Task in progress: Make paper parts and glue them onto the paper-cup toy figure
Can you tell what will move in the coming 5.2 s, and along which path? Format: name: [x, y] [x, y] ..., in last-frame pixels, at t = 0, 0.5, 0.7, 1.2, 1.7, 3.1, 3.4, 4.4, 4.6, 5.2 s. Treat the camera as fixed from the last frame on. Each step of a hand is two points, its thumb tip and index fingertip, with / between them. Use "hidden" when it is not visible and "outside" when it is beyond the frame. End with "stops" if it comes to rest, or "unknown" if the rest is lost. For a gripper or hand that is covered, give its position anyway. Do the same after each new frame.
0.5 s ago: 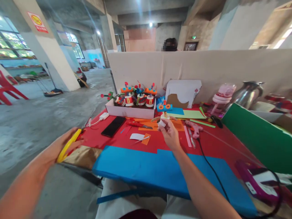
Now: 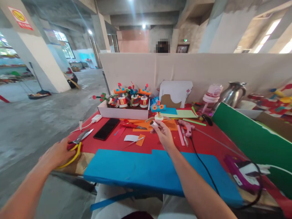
small white paper roll: [155, 125] [161, 122] [159, 124] [155, 126] [157, 124] [156, 124] [156, 124] [153, 128] [153, 127] [163, 123]
right hand: [154, 125]/[153, 121] [164, 120]/[161, 121] [162, 120]/[158, 123] [157, 122]/[154, 125] [159, 122]/[158, 122] [156, 123]/[155, 125] [159, 122]/[156, 122] [153, 126]/[153, 126] [153, 126]/[153, 124] [166, 119]/[164, 123]

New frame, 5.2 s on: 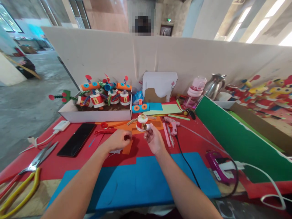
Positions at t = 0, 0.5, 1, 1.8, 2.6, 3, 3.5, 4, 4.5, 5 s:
small white paper roll: [147, 127] [146, 127] [146, 128] [145, 128] [144, 129] [140, 133] [140, 138] [142, 136] [139, 143] [139, 143]
left hand: [127, 140]/[130, 143] [127, 139]/[132, 143] [126, 136]/[131, 138] [128, 134]/[132, 135] [131, 134]/[132, 135] [131, 131]/[134, 132] [127, 132]/[129, 130] [129, 135]/[130, 133] [135, 134]/[130, 142] [136, 138]/[131, 146]
right hand: [150, 122]/[148, 126] [148, 123]/[147, 127] [148, 122]/[146, 127] [147, 123]/[146, 127] [146, 124]/[145, 128] [140, 131]/[140, 130] [135, 141]/[136, 139] [135, 137]/[137, 137] [133, 138]/[134, 133] [138, 133]/[138, 138]

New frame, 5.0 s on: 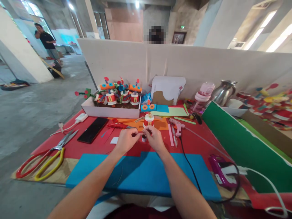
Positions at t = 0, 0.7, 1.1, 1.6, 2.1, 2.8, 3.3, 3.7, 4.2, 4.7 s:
small white paper roll: [144, 138] [144, 138] [145, 135] [144, 135] [143, 136] [141, 138] [140, 139] [144, 131] [145, 130] [137, 127]
small orange paper scrap: hidden [132, 136] [126, 131] [126, 131] [126, 131] [126, 131] hidden hidden hidden hidden
flat white paper piece: [115, 141] [115, 141] [113, 135] [115, 133] [115, 133] [119, 135] [119, 133] [119, 131] stops
left hand: [142, 133]/[137, 140] [123, 151]/[136, 143] [110, 146]/[123, 141] [107, 134]/[106, 135] [109, 130]/[108, 133] [115, 136]/[123, 130] [124, 130]/[129, 126] [135, 128]/[139, 122] [144, 136]/[148, 128] [138, 129]/[141, 123]
right hand: [144, 129]/[144, 134] [143, 130]/[143, 130] [141, 136]/[141, 133] [139, 136]/[140, 135] [137, 138]/[139, 136] [135, 140]/[137, 139] [135, 142]/[136, 140] [140, 132]/[140, 127] [142, 130]/[144, 128] [161, 123]/[159, 125]

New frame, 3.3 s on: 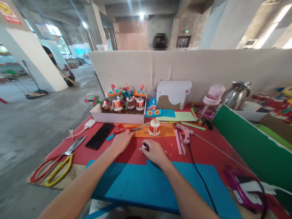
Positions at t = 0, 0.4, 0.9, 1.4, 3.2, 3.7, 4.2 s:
small white paper roll: [145, 147] [149, 138] [150, 138] [142, 134] [146, 139] [146, 140] [147, 142]
blue paper rectangle: [168, 113] [168, 113] [168, 113] [168, 113] [183, 111] [202, 115] [218, 131]
left hand: [129, 137]/[134, 132] [140, 135]/[144, 128] [149, 144]/[154, 134] [143, 136]/[147, 130] [145, 141]/[152, 135] [146, 142]/[152, 136] [146, 143]/[152, 138]
right hand: [140, 149]/[141, 147] [145, 139]/[145, 134] [147, 137]/[149, 134] [167, 130]/[165, 132] [192, 112]/[189, 114] [213, 117]/[209, 113] [216, 133]/[219, 129]

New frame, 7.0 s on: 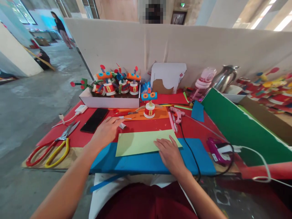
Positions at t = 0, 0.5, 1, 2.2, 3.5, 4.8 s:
light green paper sheet: [146, 142] [142, 150] [140, 149] [138, 142] [140, 141] [144, 134]
left hand: [117, 126]/[126, 121] [137, 156]/[143, 152] [138, 163]/[143, 158] [119, 143]/[114, 151] [119, 143]/[115, 147] [137, 140]/[143, 132]
right hand: [161, 148]/[152, 143] [155, 141]/[152, 140] [164, 138]/[161, 133] [163, 140]/[164, 142] [165, 140]/[166, 139] [164, 137]/[158, 133]

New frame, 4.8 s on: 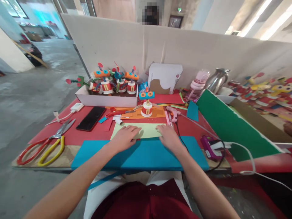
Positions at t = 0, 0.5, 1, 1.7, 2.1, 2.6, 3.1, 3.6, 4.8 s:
small white paper roll: [119, 121] [119, 121] [119, 121] [119, 121] [122, 116] hidden hidden hidden [124, 122]
left hand: [135, 138]/[141, 130] [137, 132]/[139, 132] unknown
right hand: [161, 135]/[155, 131] [144, 133]/[142, 130] [140, 133]/[139, 130] [134, 135]/[137, 133] [134, 135]/[134, 129] [135, 132]/[134, 130] [134, 133]/[134, 129] [134, 133]/[133, 129] [134, 137]/[135, 127]

